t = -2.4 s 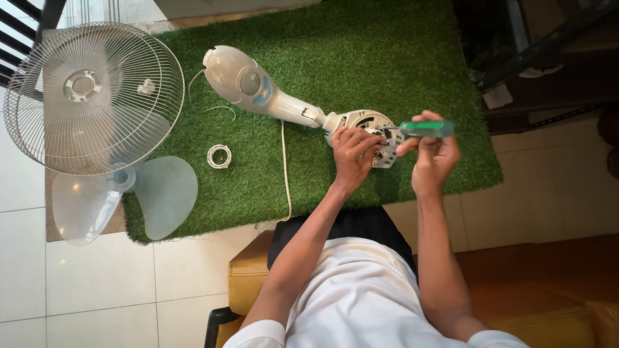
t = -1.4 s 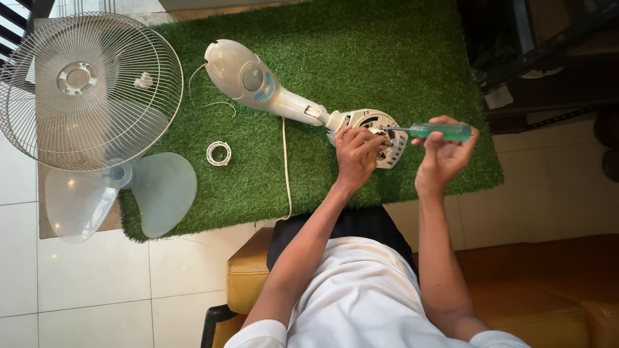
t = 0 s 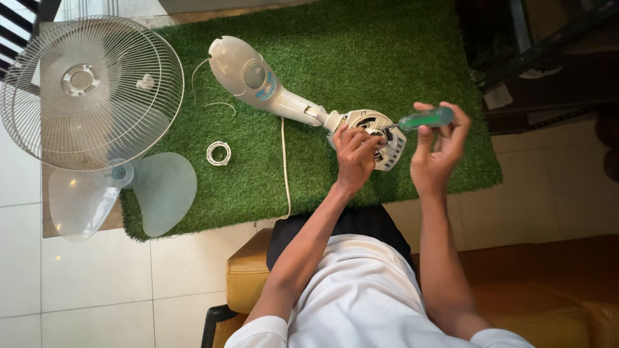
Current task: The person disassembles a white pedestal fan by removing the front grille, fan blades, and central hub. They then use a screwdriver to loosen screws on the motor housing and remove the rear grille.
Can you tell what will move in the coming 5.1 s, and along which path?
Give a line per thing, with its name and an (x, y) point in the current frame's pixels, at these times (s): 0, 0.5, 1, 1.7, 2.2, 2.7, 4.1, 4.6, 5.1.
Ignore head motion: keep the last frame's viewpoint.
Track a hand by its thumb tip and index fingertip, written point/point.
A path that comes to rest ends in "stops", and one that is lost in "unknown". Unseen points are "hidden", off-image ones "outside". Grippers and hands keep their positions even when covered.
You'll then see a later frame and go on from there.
green-handled screwdriver: (418, 120) (423, 119) (423, 127) (423, 121) (422, 119) (425, 123) (427, 127) (429, 128) (437, 118)
right hand: (420, 123)/(440, 104) (420, 127)/(449, 102) (417, 125)/(439, 108) (424, 122)/(452, 97) (428, 125)/(459, 103) (413, 130)/(456, 111) (412, 132)/(436, 111) (415, 128)/(433, 111) (423, 121)/(448, 100)

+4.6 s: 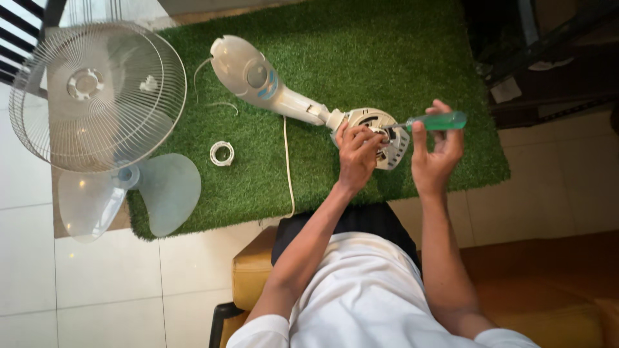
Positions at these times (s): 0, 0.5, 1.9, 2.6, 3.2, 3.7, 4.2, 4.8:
green-handled screwdriver: (429, 123) (437, 112) (396, 126) (387, 124) (385, 122) (392, 137) (392, 156) (465, 137)
left hand: (379, 145)/(382, 137) (377, 142)/(380, 135) (375, 144)/(381, 138) (375, 146)/(381, 141) (375, 145)/(381, 140) (377, 154)/(382, 147) (377, 167)/(375, 134) (375, 112)/(372, 115)
right hand: (415, 123)/(434, 105) (423, 116)/(449, 93) (390, 132)/(390, 119) (387, 135)/(390, 129) (388, 134)/(391, 131) (393, 143)/(388, 131) (372, 164)/(392, 135) (441, 122)/(435, 129)

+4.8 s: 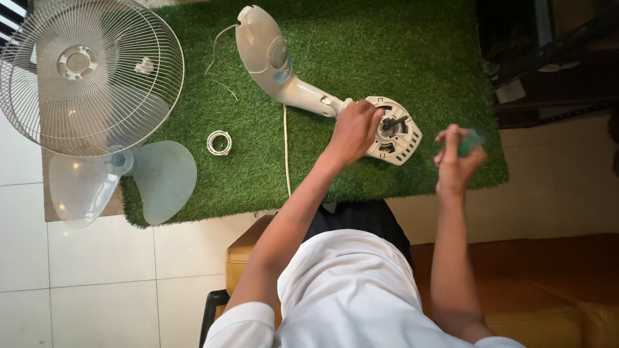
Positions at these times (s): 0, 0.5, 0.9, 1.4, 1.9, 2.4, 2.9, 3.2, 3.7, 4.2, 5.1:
green-handled screwdriver: (468, 144) (442, 138) (417, 141) (404, 143) (396, 155) (434, 174) (444, 180) (436, 180) (404, 177) (294, 222) (289, 201)
white fan body with motor housing: (320, 101) (318, 112) (307, 125) (304, 122) (307, 125) (312, 123) (313, 125) (313, 124) (308, 132) stops
left hand: (380, 113)/(376, 115) (376, 138)/(371, 133) (350, 164)/(348, 159) (349, 153)/(348, 148) (360, 152)/(355, 151) (375, 157)/(376, 142) (367, 160)/(369, 145) (367, 153)/(370, 149) (334, 157)/(333, 156) (192, 156)/(192, 153) (257, 149)/(255, 146)
right hand: (445, 127)/(439, 134) (395, 147)/(400, 140) (375, 158)/(383, 147) (374, 143)/(376, 131) (380, 149)/(385, 135) (418, 152)/(416, 156) (414, 161)/(411, 165) (406, 164)/(402, 172) (403, 167)/(400, 172) (386, 164)/(383, 169) (375, 165)/(376, 164)

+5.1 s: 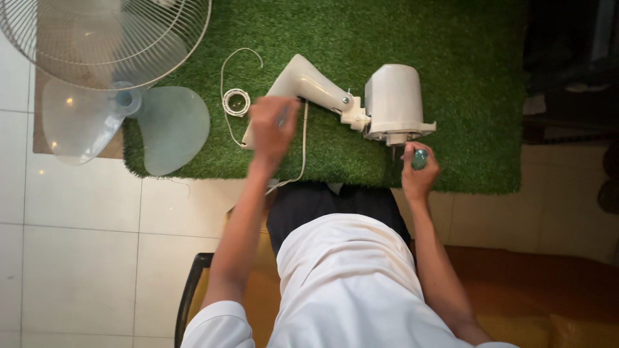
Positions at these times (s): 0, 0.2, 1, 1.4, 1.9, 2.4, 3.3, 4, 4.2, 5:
green-handled screwdriver: (419, 159) (445, 161) (468, 141) (466, 162) (488, 142) (430, 133) stops
white fan body with motor housing: (341, 101) (341, 101) (336, 94) (334, 92) (333, 83) (348, 63) (323, 76) (325, 79) stops
left hand: (295, 107)/(293, 103) (367, 133)/(362, 120) (380, 132)/(365, 125) (379, 135)/(358, 126) (399, 108)/(374, 105) (395, 109)/(377, 97) (332, 122)/(324, 110) (385, 120)/(354, 98) (362, 110)/(352, 99) (355, 89)/(351, 94)
right hand: (408, 146)/(407, 145) (421, 149)/(420, 148) (419, 126)/(422, 120) (409, 153)/(404, 157) (435, 125)/(441, 118) (445, 113)/(428, 104) (382, 117)/(371, 113) (382, 110)/(361, 100) (378, 111)/(357, 100) (375, 117)/(356, 103)

